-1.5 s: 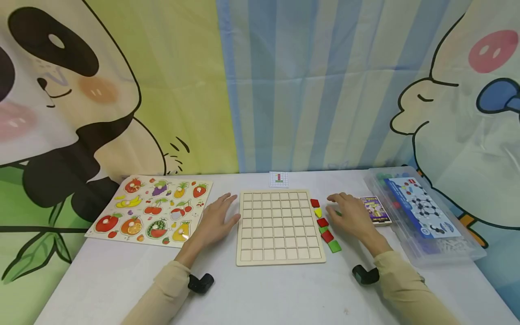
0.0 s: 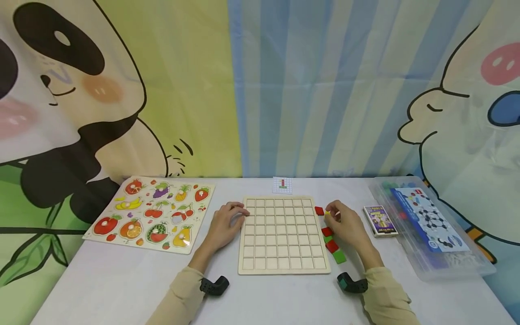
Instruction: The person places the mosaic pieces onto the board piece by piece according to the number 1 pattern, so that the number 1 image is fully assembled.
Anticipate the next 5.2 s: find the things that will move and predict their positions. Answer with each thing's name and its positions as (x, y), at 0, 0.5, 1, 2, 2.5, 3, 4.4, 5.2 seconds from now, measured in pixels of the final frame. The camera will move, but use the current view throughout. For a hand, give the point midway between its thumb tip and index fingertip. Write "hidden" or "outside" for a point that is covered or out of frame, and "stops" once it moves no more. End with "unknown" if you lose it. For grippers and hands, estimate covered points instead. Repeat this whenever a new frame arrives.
yellow mosaic piece: (327, 214) (317, 212) (298, 209) (268, 210) stops
right hand: (326, 214) (315, 210) (296, 207) (268, 207) (268, 209) (269, 210) (316, 213) (313, 208)

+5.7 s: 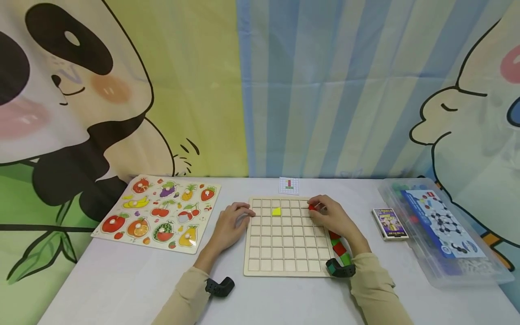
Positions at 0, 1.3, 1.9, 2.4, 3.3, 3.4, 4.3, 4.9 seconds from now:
red square tile: (312, 207) (286, 212) stops
red square tile: (334, 236) (334, 236) (334, 236) (334, 234) (334, 232) (334, 232) (318, 227) (300, 222)
right hand: (308, 209) (281, 214) (282, 215) (302, 220) (330, 235) (330, 234) (313, 230) (295, 224)

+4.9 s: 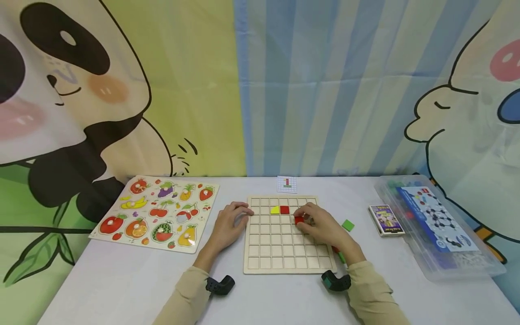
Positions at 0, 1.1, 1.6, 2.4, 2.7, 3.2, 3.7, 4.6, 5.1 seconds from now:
red square tile: (299, 219) (286, 217) stops
red square tile: (336, 249) (336, 249) (336, 249) (336, 249) (336, 249) (337, 248) (338, 246) (332, 234) (309, 229)
right hand: (294, 222) (281, 221) (281, 222) (293, 223) (305, 228) (322, 238) (336, 247) (330, 234) (308, 228)

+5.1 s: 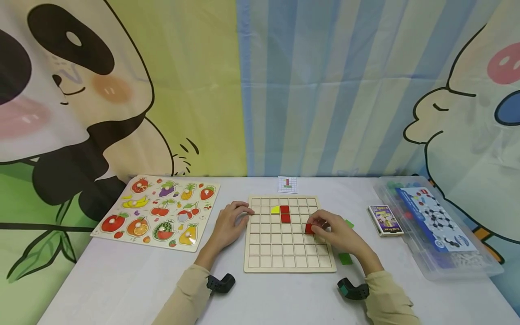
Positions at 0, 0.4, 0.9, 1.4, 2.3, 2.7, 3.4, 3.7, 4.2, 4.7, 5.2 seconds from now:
red square tile: (310, 228) (296, 225) (288, 224) stops
green square tile: (349, 224) (349, 224) (349, 224) (349, 224) hidden hidden (348, 218) (347, 220) (337, 216) (311, 220) (297, 225)
right hand: (308, 227) (295, 224) (287, 223) (285, 224) (327, 213) (333, 215) (342, 219) (342, 222) (333, 217) (306, 221) (292, 228)

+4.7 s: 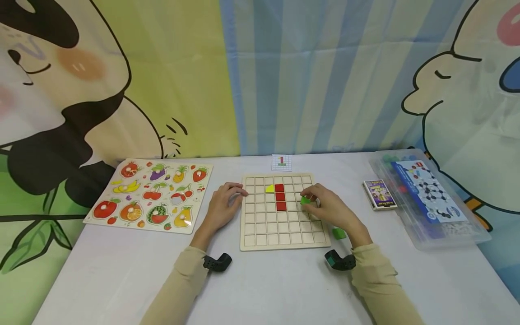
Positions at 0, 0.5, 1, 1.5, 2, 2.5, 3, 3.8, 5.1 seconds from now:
green square tile: (306, 200) (291, 206) (276, 214) (273, 217) stops
right hand: (301, 202) (286, 209) (272, 217) (268, 222) (269, 223) (277, 223) (303, 208) (328, 213) (327, 209)

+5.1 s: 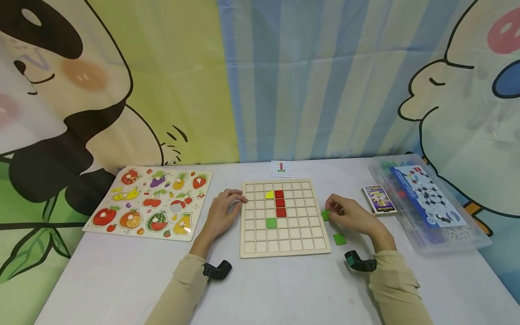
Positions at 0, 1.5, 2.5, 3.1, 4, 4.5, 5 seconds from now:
green square tile: (326, 215) (283, 222) stops
green square tile: (340, 239) (340, 239) hidden hidden (343, 241) (338, 234) (335, 226)
right hand: (327, 214) (282, 220) (292, 225) (328, 236) (343, 244) (339, 237) (334, 228)

